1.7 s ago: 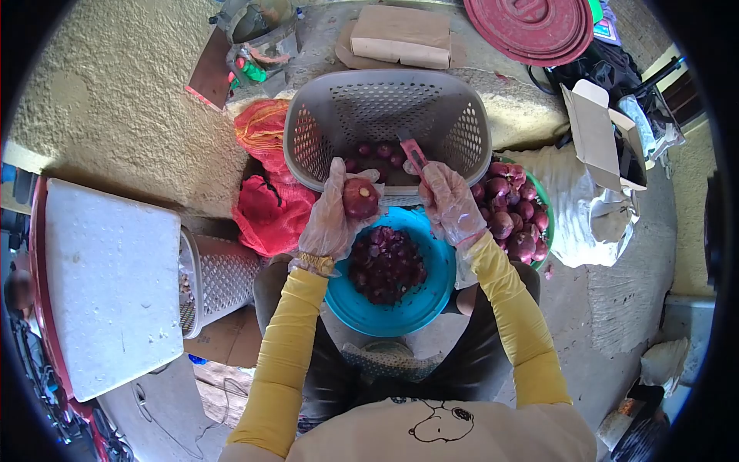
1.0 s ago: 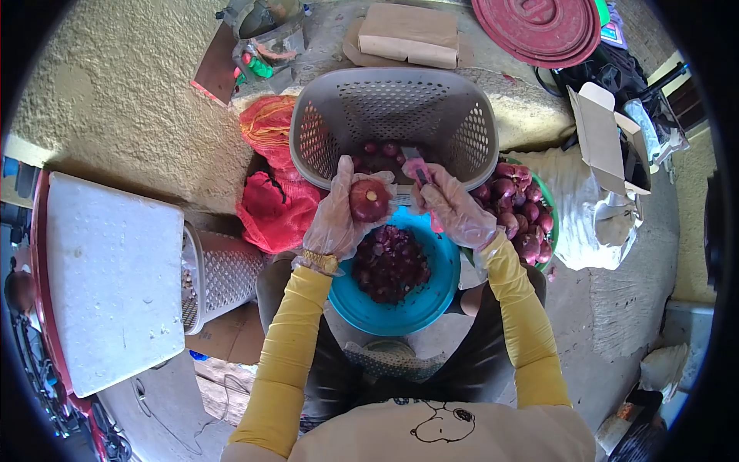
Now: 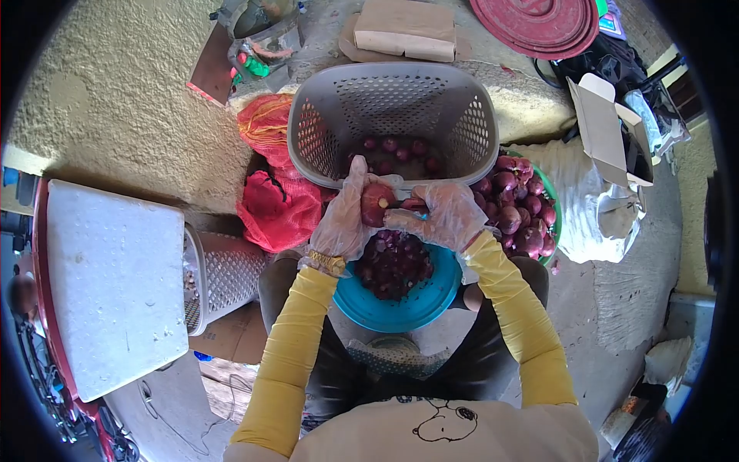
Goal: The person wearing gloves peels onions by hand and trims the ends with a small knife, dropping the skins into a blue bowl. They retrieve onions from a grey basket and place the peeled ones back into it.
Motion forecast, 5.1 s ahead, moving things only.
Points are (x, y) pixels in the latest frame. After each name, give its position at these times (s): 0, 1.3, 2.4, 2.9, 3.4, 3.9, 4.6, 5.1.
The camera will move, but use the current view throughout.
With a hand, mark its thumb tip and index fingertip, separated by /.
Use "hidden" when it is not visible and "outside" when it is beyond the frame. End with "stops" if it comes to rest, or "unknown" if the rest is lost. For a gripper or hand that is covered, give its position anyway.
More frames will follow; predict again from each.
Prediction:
small pink-handled knife: (413, 204) (412, 201) (414, 197) (413, 197) (413, 199) (412, 203) (406, 222) (408, 224)
left hand: (387, 200)/(385, 168) (352, 164)/(385, 175) (353, 163)/(385, 168) (353, 163)/(385, 167) (354, 164)/(387, 172) (350, 165)/(385, 174) (353, 159)/(386, 169) (336, 158)/(371, 166)
right hand: (387, 226)/(416, 206) (387, 231)/(410, 203) (388, 220)/(402, 199) (389, 216)/(401, 199) (389, 211)/(403, 209) (389, 219)/(404, 210) (383, 241)/(404, 220) (389, 253)/(412, 225)

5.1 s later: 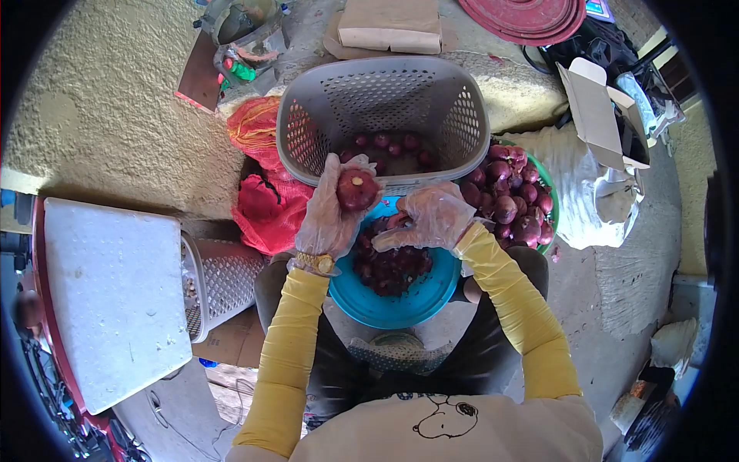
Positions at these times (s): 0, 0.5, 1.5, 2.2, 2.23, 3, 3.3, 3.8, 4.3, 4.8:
red onion: (357, 191) (373, 208) (374, 210) (367, 196) (367, 196) (364, 198) (365, 199) (341, 195) (348, 193) (367, 192)
small pink-handled knife: (400, 219) (403, 204) (401, 216) (398, 224) (398, 224) (400, 199) (396, 209) (393, 237) (396, 224) (405, 186)
left hand: (323, 157)/(359, 164) (350, 163)/(380, 191) (354, 163)/(384, 189) (337, 159)/(373, 172) (335, 158)/(372, 172) (327, 162)/(371, 172) (332, 166)/(376, 174) (311, 169)/(343, 170) (329, 167)/(354, 162) (342, 162)/(370, 158)
right hand: (382, 249)/(404, 220) (383, 245)/(416, 209) (384, 239)/(411, 215) (384, 253)/(412, 224) (384, 253)/(412, 224) (378, 239)/(404, 198) (378, 233)/(391, 208) (386, 260)/(413, 235) (386, 255)/(410, 230) (379, 218)/(400, 191)

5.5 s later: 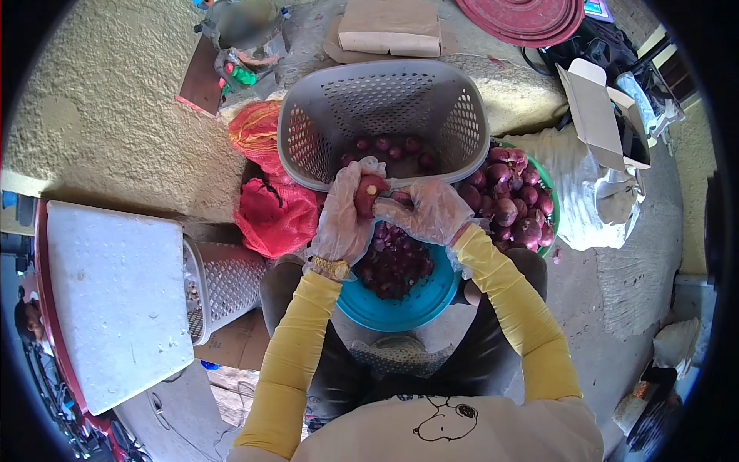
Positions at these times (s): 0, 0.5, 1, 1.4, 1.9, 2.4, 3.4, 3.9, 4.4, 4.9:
red onion: (369, 195) (367, 194) (370, 195) (373, 197) (375, 199) (361, 197) (381, 205) (381, 206) (379, 207) (372, 206)
small pink-handled knife: (401, 198) (404, 191) (405, 192) (406, 195) (403, 208) (403, 212) (408, 199) (408, 201) (404, 211) (397, 234)
left hand: (349, 169)/(369, 166) (344, 167)/(366, 161) (351, 167)/(374, 164) (355, 170)/(377, 168) (360, 171)/(377, 171) (336, 164)/(362, 167) (368, 175)/(392, 180) (369, 174)/(386, 189) (368, 173)/(387, 187) (356, 172)/(379, 183)
right hand: (378, 216)/(384, 197) (378, 218)/(401, 197) (379, 213)/(392, 197) (382, 209)/(384, 195) (381, 228)/(400, 212) (385, 249)/(405, 212) (389, 233)/(409, 194) (387, 233)/(393, 193) (387, 234)/(410, 210) (383, 263)/(391, 233)

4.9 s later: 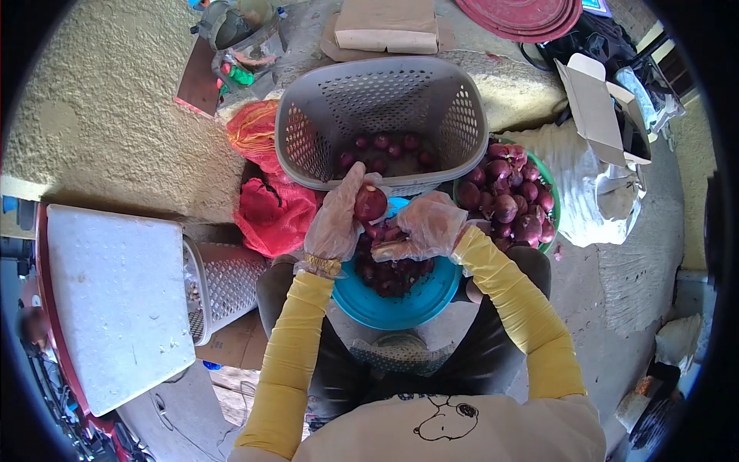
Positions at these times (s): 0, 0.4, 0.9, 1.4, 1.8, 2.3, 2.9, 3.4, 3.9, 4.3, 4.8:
red onion: (369, 204) (360, 198) (351, 196) (353, 197) (376, 185) (371, 181) (372, 187) (370, 185) (370, 184) (373, 185) (373, 190)
small pink-handled knife: (395, 232) (394, 243) (397, 233) (404, 218) (413, 178) (418, 168) (403, 181) (401, 184) (400, 187) (402, 190) (401, 195)
left hand: (353, 170)/(376, 181) (338, 169)/(370, 177) (323, 166)/(359, 170) (321, 163)/(360, 173) (373, 177)/(376, 160) (352, 166)/(374, 151) (348, 168)/(369, 155) (352, 170)/(365, 156) stops
right hand: (382, 261)/(389, 231) (383, 270)/(408, 241) (389, 262)/(412, 240) (394, 255)/(413, 226) (384, 203)/(410, 192) (389, 185)/(405, 186) (376, 213)/(400, 185) (375, 210)/(400, 189) (376, 202)/(388, 197) (378, 201)/(388, 203) (378, 209)/(389, 204)

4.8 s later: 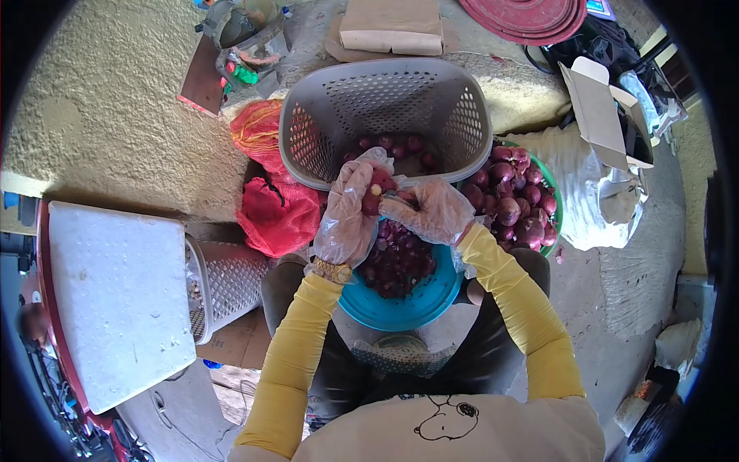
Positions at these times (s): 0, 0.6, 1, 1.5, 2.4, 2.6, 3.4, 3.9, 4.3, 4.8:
red onion: (378, 192) (380, 194) (379, 191) (382, 192) (343, 186) (333, 182) (360, 196) (375, 198) stops
small pink-handled knife: (405, 196) (407, 200) (408, 195) (407, 196) (406, 214) (398, 225) (406, 197) stops
left hand: (362, 170)/(373, 161) (369, 172)/(376, 171) (361, 170)/(378, 162) (370, 167)/(378, 159) (325, 160)/(342, 159) (307, 160)/(327, 153) (335, 165)/(363, 166) (356, 168)/(385, 174) stops
right hand: (383, 211)/(393, 205) (385, 215)/(391, 203) (384, 216)/(395, 206) (381, 208)/(398, 216) (388, 223)/(403, 228) (388, 219)/(403, 226) (384, 235)/(396, 195) (384, 234)/(392, 185) (385, 227)/(403, 192) (384, 227)/(399, 195)

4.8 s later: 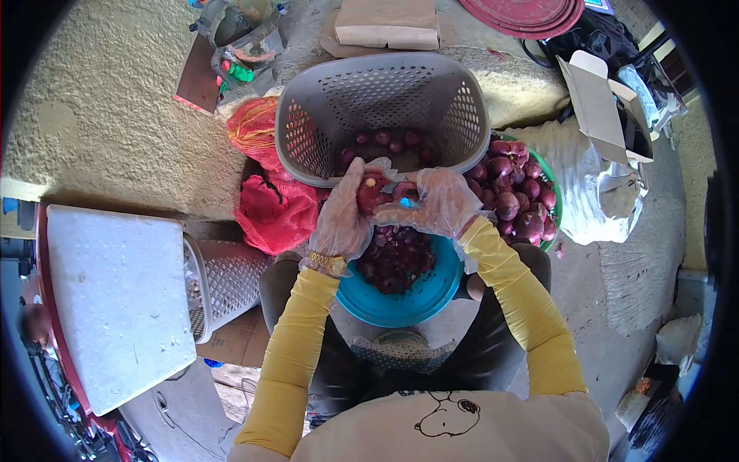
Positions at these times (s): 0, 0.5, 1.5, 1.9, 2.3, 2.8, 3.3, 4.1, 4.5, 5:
red onion: (372, 193) (375, 193) (374, 191) (373, 189) (375, 192) (365, 196) (356, 191) (369, 193) stops
small pink-handled knife: (405, 189) (403, 196) (406, 189) (404, 191) (402, 194) (397, 219) (398, 227) (407, 186) (406, 190) (404, 194)
left hand: (351, 164)/(380, 166) (353, 164)/(382, 166) (354, 165)/(381, 163) (352, 162)/(380, 162) (353, 168)/(374, 162) (338, 163)/(363, 160) (330, 169)/(352, 165) (347, 165)/(372, 165) (354, 167)/(382, 166) (352, 165)/(378, 164)
right hand: (380, 223)/(396, 191) (378, 225)/(390, 194) (383, 217)/(409, 190) (379, 214)/(389, 189) (378, 213)/(393, 207) (383, 244)/(396, 219) (387, 255)/(408, 232) (380, 223)/(404, 191) (380, 225)/(399, 198) (380, 217)/(397, 207)

